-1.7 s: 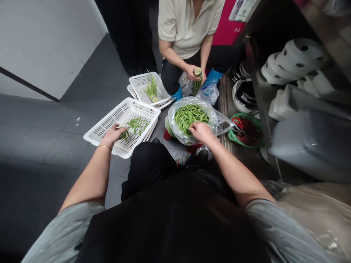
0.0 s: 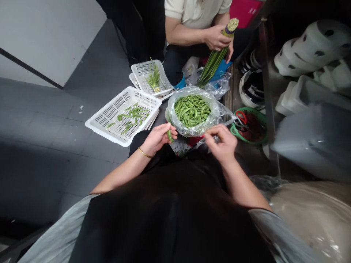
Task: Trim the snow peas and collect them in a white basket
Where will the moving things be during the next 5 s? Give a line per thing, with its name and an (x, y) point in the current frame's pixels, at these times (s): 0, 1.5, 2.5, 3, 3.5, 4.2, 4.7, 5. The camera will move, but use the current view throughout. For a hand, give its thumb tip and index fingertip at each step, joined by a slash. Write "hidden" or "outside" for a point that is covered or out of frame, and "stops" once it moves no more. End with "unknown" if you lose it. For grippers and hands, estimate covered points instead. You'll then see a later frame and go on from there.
handful of green snow peas: (169, 135) (164, 139) (174, 147) (167, 133) (160, 142) (152, 129) (163, 137) (170, 139)
green snow pea pod: hidden hidden hidden hidden hidden hidden (202, 117) (181, 153)
left hand: (172, 124)/(175, 130) (170, 130)/(168, 139) (181, 145)/(178, 152) (174, 131)/(177, 137) (170, 139)/(174, 137) (162, 127)/(165, 130) (176, 141)/(175, 144) (183, 143)/(181, 146)
right hand: (208, 133)/(207, 136) (200, 122)/(199, 120) (187, 141)/(186, 139) (199, 138)/(199, 141) (181, 151)/(184, 155) (193, 134)/(193, 135) (198, 121)/(198, 118) (188, 155)/(179, 152)

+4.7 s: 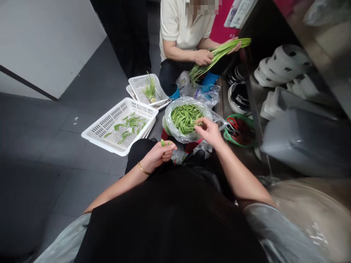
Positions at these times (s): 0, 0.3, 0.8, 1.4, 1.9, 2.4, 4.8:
handful of green snow peas: (163, 143) (170, 145) (172, 151) (160, 142) (169, 152) (156, 143) (154, 151)
green snow pea pod: (198, 124) (181, 158) (179, 163) (173, 148) hidden hidden hidden
left hand: (176, 146)/(175, 149) (183, 148)/(181, 152) (182, 151)/(179, 157) (171, 144)/(169, 146) (180, 157)/(174, 161) (153, 136)/(158, 140) (169, 148)/(165, 151)
right hand: (195, 127)/(195, 124) (187, 160)/(179, 157) (182, 148)/(184, 152) (180, 153)/(179, 153) (178, 151)/(180, 158) (190, 147)/(193, 147) (178, 155)/(182, 161)

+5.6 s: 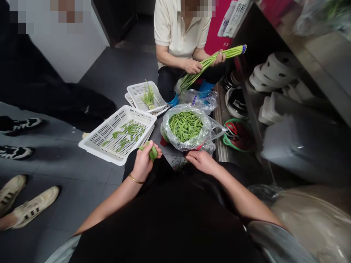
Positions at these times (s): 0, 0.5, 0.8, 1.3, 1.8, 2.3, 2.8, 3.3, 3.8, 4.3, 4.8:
handful of green snow peas: (151, 152) (158, 151) (164, 154) (162, 165) (161, 162) (153, 156) (164, 165) (146, 147) (152, 155) (172, 165) (159, 168)
left hand: (155, 141)/(157, 147) (169, 153)/(167, 155) (173, 149)/(175, 153) (171, 167)/(174, 165) (168, 159)/(167, 161) (166, 158)/(164, 155) (171, 169)/(171, 161) (154, 145)/(155, 145) (161, 154)/(162, 153) (181, 168)/(180, 167) (169, 175)/(173, 170)
right hand: (186, 160)/(189, 164) (186, 121)/(186, 121) (183, 153)/(178, 153) (177, 156)/(176, 158) (176, 155)/(177, 160) (174, 159)/(177, 163) (175, 161)/(179, 168) (188, 165)/(191, 166) (189, 130)/(190, 131) (182, 174)/(185, 177) (178, 173)/(182, 171)

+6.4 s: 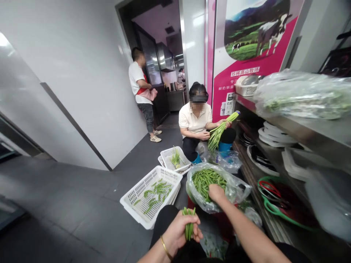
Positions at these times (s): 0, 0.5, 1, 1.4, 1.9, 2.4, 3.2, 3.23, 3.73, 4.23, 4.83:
handful of green snow peas: (189, 223) (187, 212) (190, 202) (187, 198) (190, 210) (186, 202) (189, 210) (190, 211) (193, 212) (176, 214) (181, 213)
left hand: (197, 218)/(198, 222) (197, 211)/(191, 214) (199, 198)/(199, 197) (194, 194)/(194, 196) (198, 205)/(197, 210) (196, 202)/(193, 204) (201, 218)/(199, 218) (200, 221)/(198, 221) (203, 215)/(199, 220) (183, 205)/(183, 206) (190, 206)/(185, 213)
right hand: (210, 191)/(211, 192) (209, 190)/(209, 190) (207, 182)/(208, 183) (201, 215)/(201, 211) (197, 201)/(198, 206) (205, 215)/(204, 217) (203, 213)/(205, 220) (203, 217)/(205, 223) (200, 206)/(204, 219) unknown

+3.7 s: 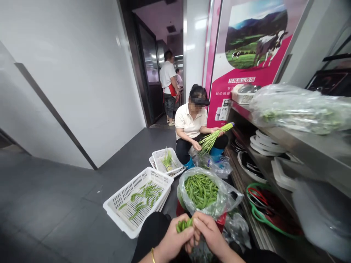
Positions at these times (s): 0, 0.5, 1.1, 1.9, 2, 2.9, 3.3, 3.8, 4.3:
handful of green snow peas: (184, 225) (165, 225) (171, 224) (180, 214) (180, 212) (166, 215) (171, 216) (181, 245) (160, 206)
green snow pea pod: hidden hidden hidden (203, 195) (191, 208) (178, 217) (182, 225) hidden hidden
left hand: (195, 229)/(191, 233) (174, 215)/(173, 215) (181, 216)/(175, 223) (190, 209)/(188, 211) (190, 207)/(188, 209) (176, 208)/(173, 212) (184, 218)/(180, 219) (189, 252)/(185, 249) (165, 196)/(165, 199)

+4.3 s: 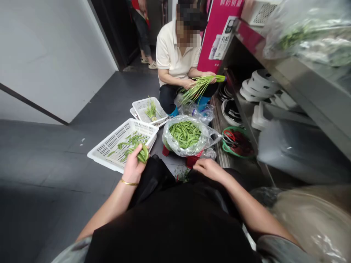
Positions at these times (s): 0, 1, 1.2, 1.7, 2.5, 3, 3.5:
handful of green snow peas: (140, 153) (160, 164) (167, 170) (156, 165) (154, 171) (157, 177) (165, 178)
green snow pea pod: hidden (175, 171) (173, 171) (170, 171) (164, 170) (167, 181) hidden
left hand: (145, 145)/(145, 147) (173, 168)/(167, 167) (174, 175)/(169, 172) (165, 161)/(164, 163) (162, 173)/(163, 169) (164, 184)/(165, 178) (171, 189)/(168, 181)
right hand: (193, 167)/(196, 170) (173, 165)/(177, 165) (170, 163)/(174, 164) (169, 171)/(170, 172) (200, 157)/(199, 161) (174, 177)/(183, 183) (172, 180)/(179, 185)

